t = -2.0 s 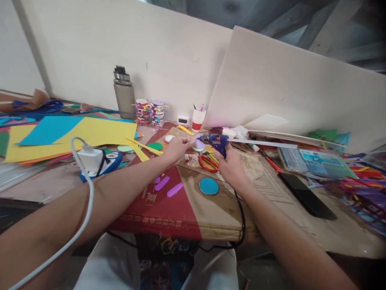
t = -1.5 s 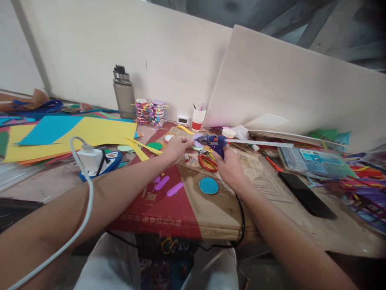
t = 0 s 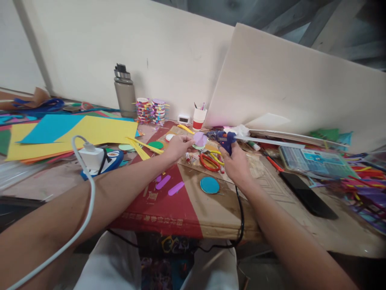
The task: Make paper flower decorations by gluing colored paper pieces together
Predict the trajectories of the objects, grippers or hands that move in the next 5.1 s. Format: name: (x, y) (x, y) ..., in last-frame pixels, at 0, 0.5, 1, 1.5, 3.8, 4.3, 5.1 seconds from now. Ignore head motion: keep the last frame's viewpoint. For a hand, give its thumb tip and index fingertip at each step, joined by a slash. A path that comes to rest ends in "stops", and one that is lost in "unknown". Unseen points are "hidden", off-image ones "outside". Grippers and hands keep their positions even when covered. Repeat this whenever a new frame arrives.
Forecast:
blue hot glue gun: (226, 140) (223, 142) (220, 142) (222, 142) (255, 153) (255, 156) (257, 162)
purple paper circle: (200, 139) (196, 134) (197, 136) (199, 138) (204, 135) (205, 134) (207, 138)
blue and green paper circle: (198, 147) (198, 147) (198, 147) (198, 147) (198, 147) (198, 147) (213, 146)
left hand: (198, 141)/(195, 145) (195, 136)/(193, 140) (197, 138)/(194, 142) (197, 140)/(195, 143) (199, 139)/(198, 140) (200, 139)/(200, 138) (202, 142)/(205, 143)
right hand: (221, 148)/(222, 141) (220, 149)/(220, 145) (217, 151)/(216, 145) (218, 150)/(217, 144) (249, 156)/(251, 159) (234, 143)/(233, 140) (215, 148)/(212, 144)

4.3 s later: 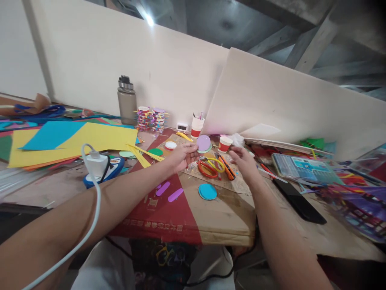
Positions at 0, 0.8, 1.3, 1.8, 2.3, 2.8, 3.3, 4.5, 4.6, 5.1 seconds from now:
purple paper circle: (203, 143) (206, 146) (203, 149) (204, 151) hidden hidden hidden hidden hidden hidden
blue and green paper circle: (204, 151) (209, 154) (211, 152) (211, 152) (212, 153) (213, 153) (209, 157) (209, 156) (210, 155) (209, 160)
left hand: (198, 147)/(198, 146) (201, 150)/(203, 150) (201, 151)/(200, 154) (207, 154)/(205, 158) (209, 156)/(206, 160) (209, 154)/(207, 157) (209, 158)/(205, 161) (210, 154)/(205, 160) (210, 153)/(208, 159) (212, 162)/(207, 165)
right hand: (230, 151)/(230, 148) (213, 156)/(210, 151) (216, 153)/(219, 151) (215, 153)/(216, 151) (215, 154)/(217, 155) (214, 155)/(219, 157) (210, 158)/(213, 161) stops

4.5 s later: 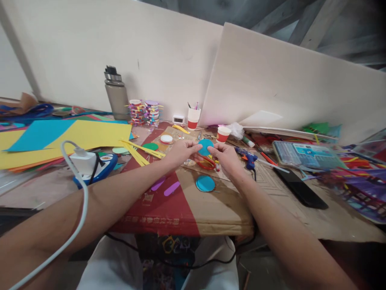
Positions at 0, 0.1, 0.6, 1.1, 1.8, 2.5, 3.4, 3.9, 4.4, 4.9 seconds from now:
blue and green paper circle: (206, 147) (206, 147) (205, 152) (209, 178) (207, 186) (204, 159) (189, 143) (178, 132) (145, 134) (140, 136)
stack of blue paper circles: (205, 184) (205, 184) (205, 184) (205, 184) (208, 190) (204, 161) (188, 144) (177, 133) (145, 135) (140, 137)
left hand: (206, 146)/(202, 152) (205, 145)/(204, 151) (208, 154)/(203, 157) (195, 133)/(197, 149) (205, 150)/(204, 161) (193, 131)/(197, 143) (192, 134)/(195, 139) (209, 165)/(219, 161) (196, 149)/(208, 144) (184, 132)/(191, 125)
right hand: (207, 147)/(211, 154) (208, 148)/(213, 154) (205, 149)/(210, 155) (208, 178)/(206, 174) (208, 191)/(203, 180) (203, 164)/(200, 157) (190, 151)/(187, 139) (176, 139)/(176, 133) (141, 142)/(148, 139) unknown

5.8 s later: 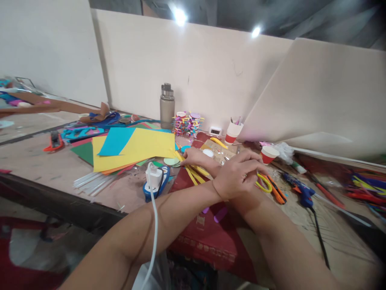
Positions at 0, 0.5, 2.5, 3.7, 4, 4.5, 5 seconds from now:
yellow paper strips: (191, 169) (189, 161) (187, 157) stops
stack of light green paper circles: (171, 161) (171, 161) (241, 147) (257, 163) (251, 165) (242, 193) (242, 193)
light green paper circle: hidden hidden hidden (235, 154) (236, 160) (232, 169) (236, 163)
light green paper circle: hidden hidden (249, 144) (278, 160) (272, 162) (256, 184) (262, 173)
right hand: (180, 166)/(185, 164) (185, 151)/(189, 144) (242, 146)/(240, 143) (265, 161)/(263, 156) (260, 164)/(259, 159) (249, 182)/(254, 188) (259, 169)/(260, 170)

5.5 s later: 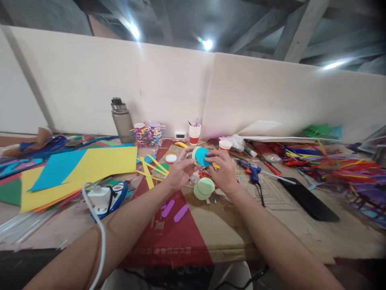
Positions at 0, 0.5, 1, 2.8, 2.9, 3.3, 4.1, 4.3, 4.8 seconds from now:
blue hot glue gun: (253, 170) (253, 170) (253, 170) (212, 150) (211, 152) (211, 153) (217, 154) stops
light green paper circle: (197, 155) (197, 157) (187, 155) (185, 151) (185, 151) (190, 155) (190, 155) (191, 155) (188, 153)
light green paper circle: (204, 157) (202, 158) (202, 181) stops
left hand: (198, 159)/(196, 151) (202, 163)/(195, 153) (183, 151)/(186, 152) (177, 147)/(185, 148) (177, 147)/(186, 149) (184, 149)/(192, 152) (184, 148)/(192, 150) (186, 150)/(193, 152) (181, 146)/(189, 148)
right hand: (211, 164)/(204, 161) (202, 164)/(202, 162) (204, 175)/(202, 174) (210, 160)/(210, 150) (209, 162)/(210, 150) (210, 162)/(210, 151) (213, 162)/(212, 157) stops

